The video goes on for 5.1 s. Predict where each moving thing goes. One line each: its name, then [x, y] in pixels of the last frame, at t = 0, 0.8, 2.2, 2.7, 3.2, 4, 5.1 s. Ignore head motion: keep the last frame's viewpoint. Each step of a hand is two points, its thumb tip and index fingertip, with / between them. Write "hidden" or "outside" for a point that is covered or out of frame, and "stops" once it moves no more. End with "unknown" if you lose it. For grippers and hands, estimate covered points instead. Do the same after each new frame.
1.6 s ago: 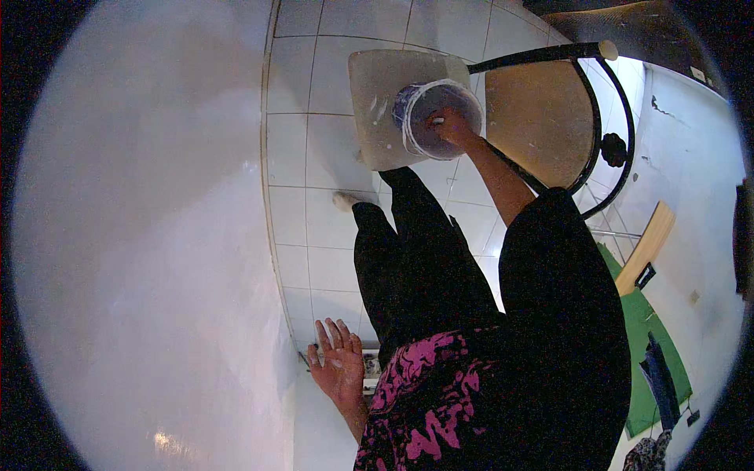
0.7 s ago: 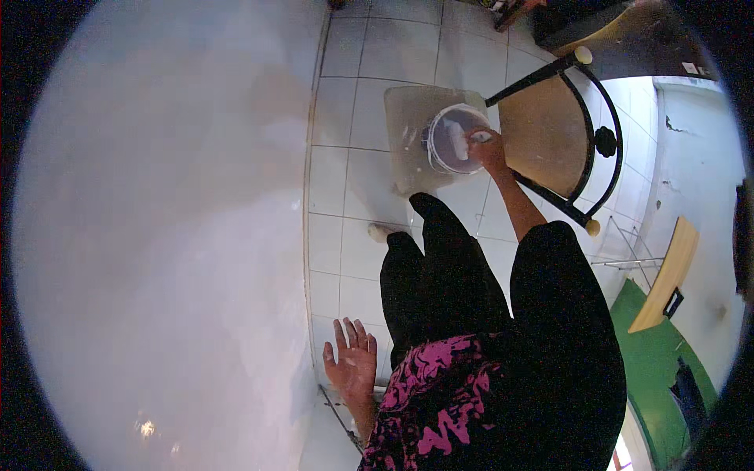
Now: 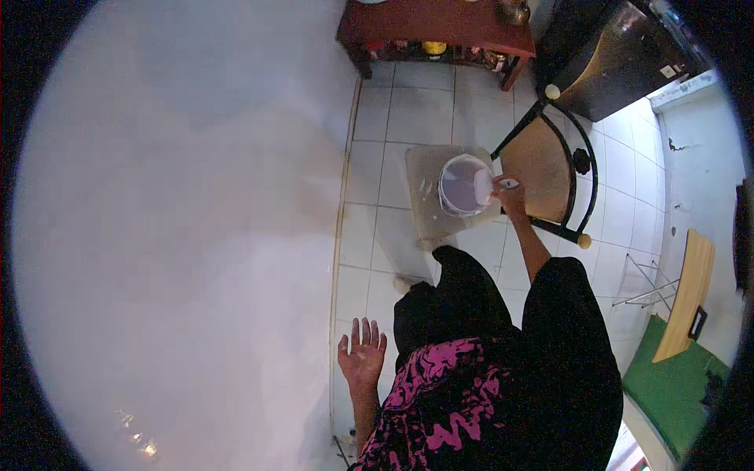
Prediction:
wide white paintbrush: [491, 186] [504, 176] hidden hidden [63, 379] hidden hidden
left hand: [344, 335]/[356, 319] [431, 181]/[449, 176] [263, 427]/[245, 409] [269, 419]/[254, 400] [276, 412]/[263, 394] [288, 410]/[275, 395] [297, 407]/[284, 390]
right hand: [494, 186]/[494, 183] [527, 177]/[518, 173] unknown

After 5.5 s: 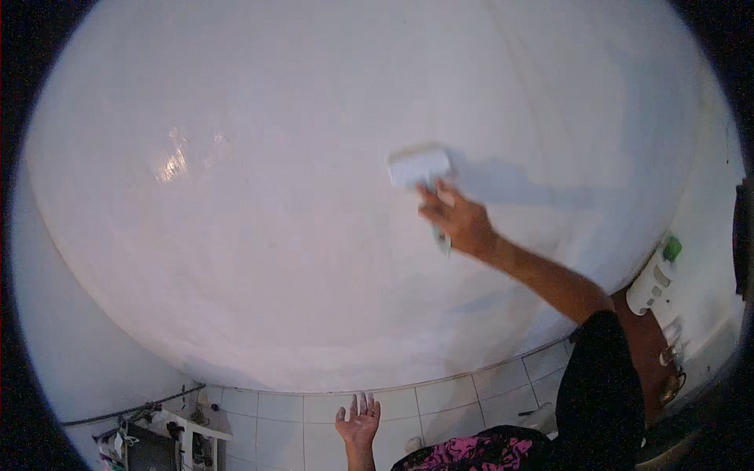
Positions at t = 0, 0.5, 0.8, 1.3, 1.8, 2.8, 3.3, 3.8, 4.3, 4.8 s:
wide white paintbrush: [426, 185] [422, 292] [416, 219] [412, 194] [400, 290] [437, 298] [392, 177] [377, 230] [412, 326] [504, 404]
left hand: [339, 408]/[355, 394] [336, 409]/[349, 396] [319, 420]/[334, 407] [319, 414]/[334, 402] [311, 413]/[326, 400] [311, 419]/[325, 408] [311, 420]/[325, 408] [313, 422]/[326, 409] [330, 416]/[345, 406] [369, 418]/[385, 415]
right hand: [436, 217]/[425, 208] [437, 307]/[423, 297] [434, 223]/[424, 218] [421, 227]/[408, 219] [421, 300]/[404, 296] [444, 318]/[433, 309] [410, 184]/[396, 175] [387, 257]/[373, 247] [420, 321]/[421, 320] [520, 413]/[517, 407]

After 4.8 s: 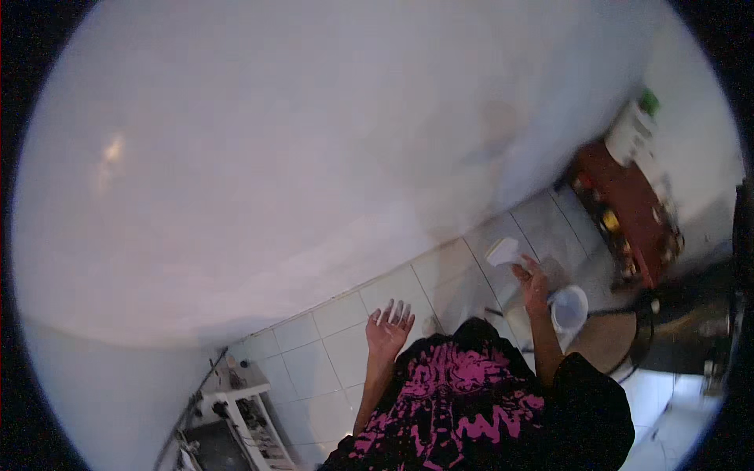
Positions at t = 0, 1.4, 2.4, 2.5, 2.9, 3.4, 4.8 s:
wide white paintbrush: [511, 257] [536, 327] [544, 320] [544, 319] [548, 316] [556, 315] [570, 323]
left hand: [380, 311]/[395, 301] [456, 311]/[461, 315] [459, 307]/[462, 311] [460, 307]/[464, 311] [455, 306]/[459, 309] [456, 305]/[465, 303] [527, 290]/[528, 299]
right hand: [531, 264]/[526, 257] [542, 323]/[545, 328] [545, 314]/[548, 315] [546, 311]/[548, 314] [549, 315]/[548, 317] [553, 323]/[557, 322] [566, 336]/[570, 332]

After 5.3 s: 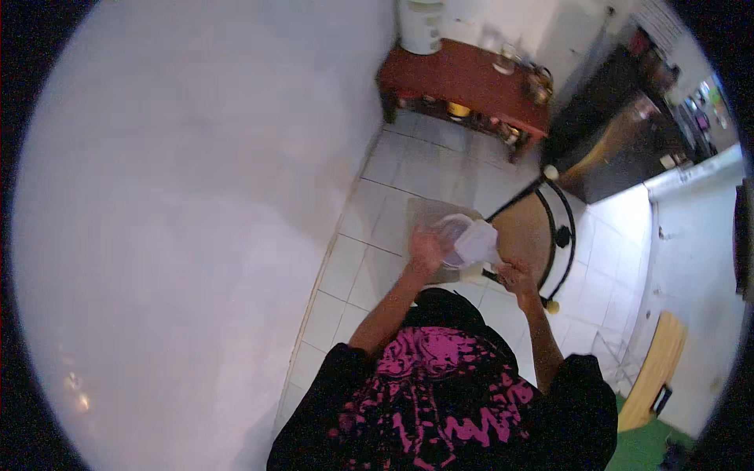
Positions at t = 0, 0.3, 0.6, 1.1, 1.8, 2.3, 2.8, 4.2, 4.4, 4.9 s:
wide white paintbrush: [485, 250] [431, 237] [293, 256] [142, 256] [198, 273] [78, 282] [182, 289] [220, 253] [203, 232] [73, 201]
left hand: [417, 226]/[441, 224] [385, 232]/[411, 201] [251, 267]/[263, 236] [281, 364]/[291, 347] [302, 388]/[313, 376] [304, 386]/[316, 375] [304, 392]/[314, 382] [305, 389]/[316, 379] [305, 391]/[316, 382] [310, 385]/[322, 376]
right hand: [505, 265]/[501, 259] [457, 254]/[453, 243] [316, 262]/[316, 255] [151, 253]/[151, 251] [209, 272]/[212, 271] [78, 287]/[84, 291] [190, 294]/[199, 295] [220, 248]/[229, 253] [208, 230]/[216, 229] [59, 178]/[72, 190]

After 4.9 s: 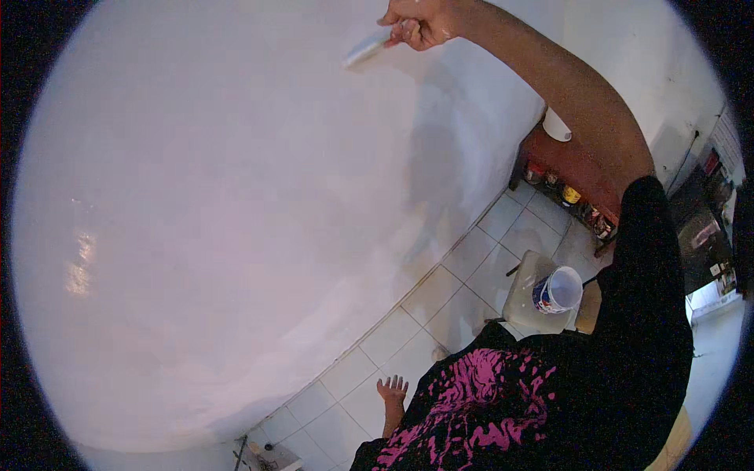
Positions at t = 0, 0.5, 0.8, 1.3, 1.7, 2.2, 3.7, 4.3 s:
wide white paintbrush: [373, 47] [407, 135] [424, 168] [408, 50] [506, 80] [574, 291] [545, 299] [547, 299]
right hand: [383, 20]/[384, 40] [418, 147]/[415, 155] [435, 179]/[436, 177] [416, 38]/[420, 43] [539, 105]/[520, 106] [578, 295]/[580, 292] [544, 300]/[545, 296] [549, 304]/[547, 299]

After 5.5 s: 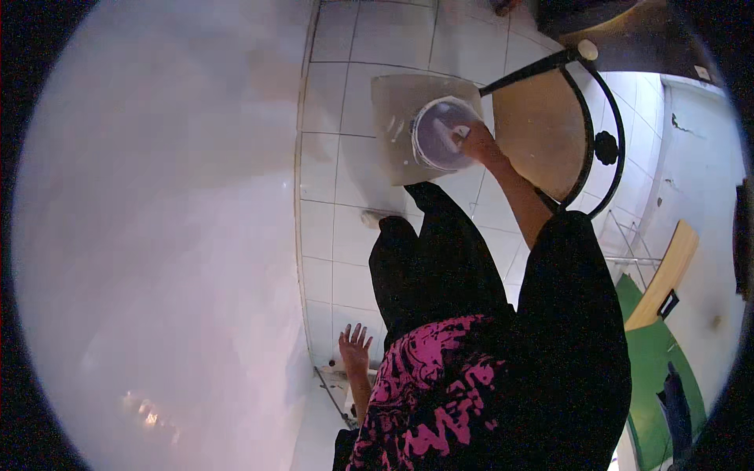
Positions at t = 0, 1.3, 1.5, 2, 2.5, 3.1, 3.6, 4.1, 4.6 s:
wide white paintbrush: [452, 134] [510, 131] [538, 121] [597, 68] [74, 410] hidden hidden hidden hidden
left hand: [340, 335]/[350, 324] [389, 153]/[409, 148] [425, 109]/[460, 104] [291, 131]/[418, 48] [137, 403]/[110, 363] unknown
right hand: [450, 134]/[454, 124] [538, 130]/[524, 138] [570, 125]/[555, 133] [661, 46]/[631, 43] unknown

